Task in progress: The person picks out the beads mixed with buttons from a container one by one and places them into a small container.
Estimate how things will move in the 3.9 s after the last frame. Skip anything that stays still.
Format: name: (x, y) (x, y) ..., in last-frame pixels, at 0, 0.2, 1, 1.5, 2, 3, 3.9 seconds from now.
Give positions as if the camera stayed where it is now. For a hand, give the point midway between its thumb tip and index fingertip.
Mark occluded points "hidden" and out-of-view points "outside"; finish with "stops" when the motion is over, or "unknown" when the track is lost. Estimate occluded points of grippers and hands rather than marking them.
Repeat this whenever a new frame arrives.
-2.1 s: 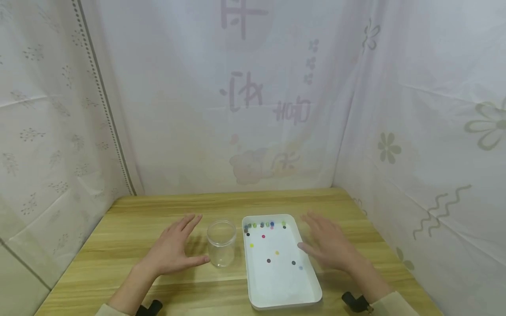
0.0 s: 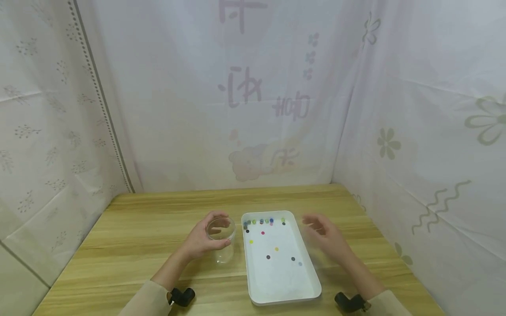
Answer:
right hand: (314, 223) (314, 218) (298, 205) (280, 204) (266, 212) (257, 229) (255, 232)

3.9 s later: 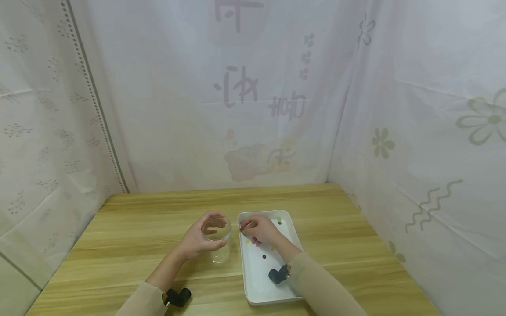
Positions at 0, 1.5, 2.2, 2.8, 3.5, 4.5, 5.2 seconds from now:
gray translucent bead: (241, 228) (242, 224) (249, 213) (243, 208) (227, 208) (219, 220) (218, 227)
right hand: (251, 231) (250, 225) (257, 214) (251, 210) (235, 210) (227, 222) (226, 228)

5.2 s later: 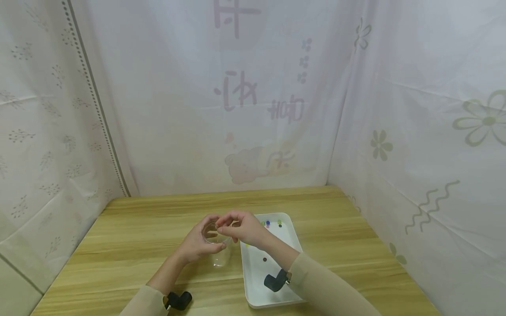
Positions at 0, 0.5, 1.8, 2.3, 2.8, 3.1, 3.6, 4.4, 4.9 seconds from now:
right hand: (226, 230) (230, 225) (264, 206) (274, 204) (265, 206) (260, 209) (253, 220) (251, 228) (251, 232)

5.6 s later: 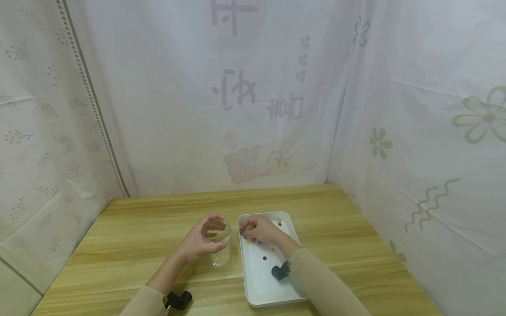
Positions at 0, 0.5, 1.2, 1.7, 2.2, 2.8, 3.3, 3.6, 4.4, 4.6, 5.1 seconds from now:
blue translucent bead: (242, 230) (242, 231) (242, 227) (244, 220) (247, 215) (248, 210) (243, 208) (239, 208) (228, 213) (225, 216) (222, 226)
right hand: (251, 234) (250, 235) (250, 229) (252, 222) (257, 217) (257, 212) (253, 210) (249, 211) (237, 216) (234, 218) (231, 229)

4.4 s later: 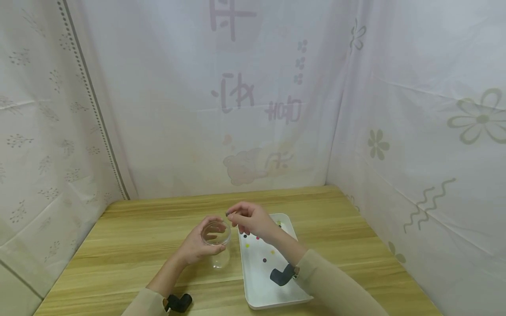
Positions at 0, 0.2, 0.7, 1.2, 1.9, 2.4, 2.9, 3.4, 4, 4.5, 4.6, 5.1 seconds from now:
blue translucent bead: (227, 214) (224, 217) (221, 227) (222, 231) hidden hidden hidden hidden hidden hidden hidden hidden
right hand: (237, 217) (234, 220) (230, 231) (231, 235) (239, 218) (249, 209) (259, 206) (266, 206) (256, 217) (251, 227) stops

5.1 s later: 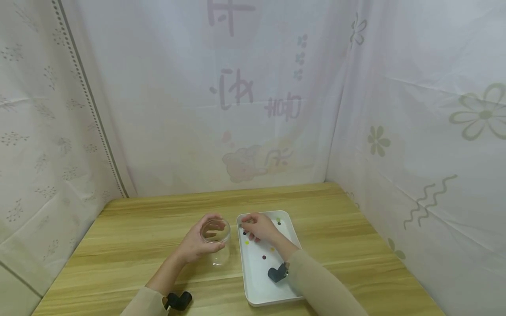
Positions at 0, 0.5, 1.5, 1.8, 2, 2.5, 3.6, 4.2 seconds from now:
gray-green translucent bead: (240, 226) (240, 226) (240, 227) (241, 227) (242, 224) (245, 216) (240, 206) (227, 210)
right hand: (250, 225) (250, 227) (248, 230) (249, 229) (251, 227) (253, 218) (248, 209) (235, 213)

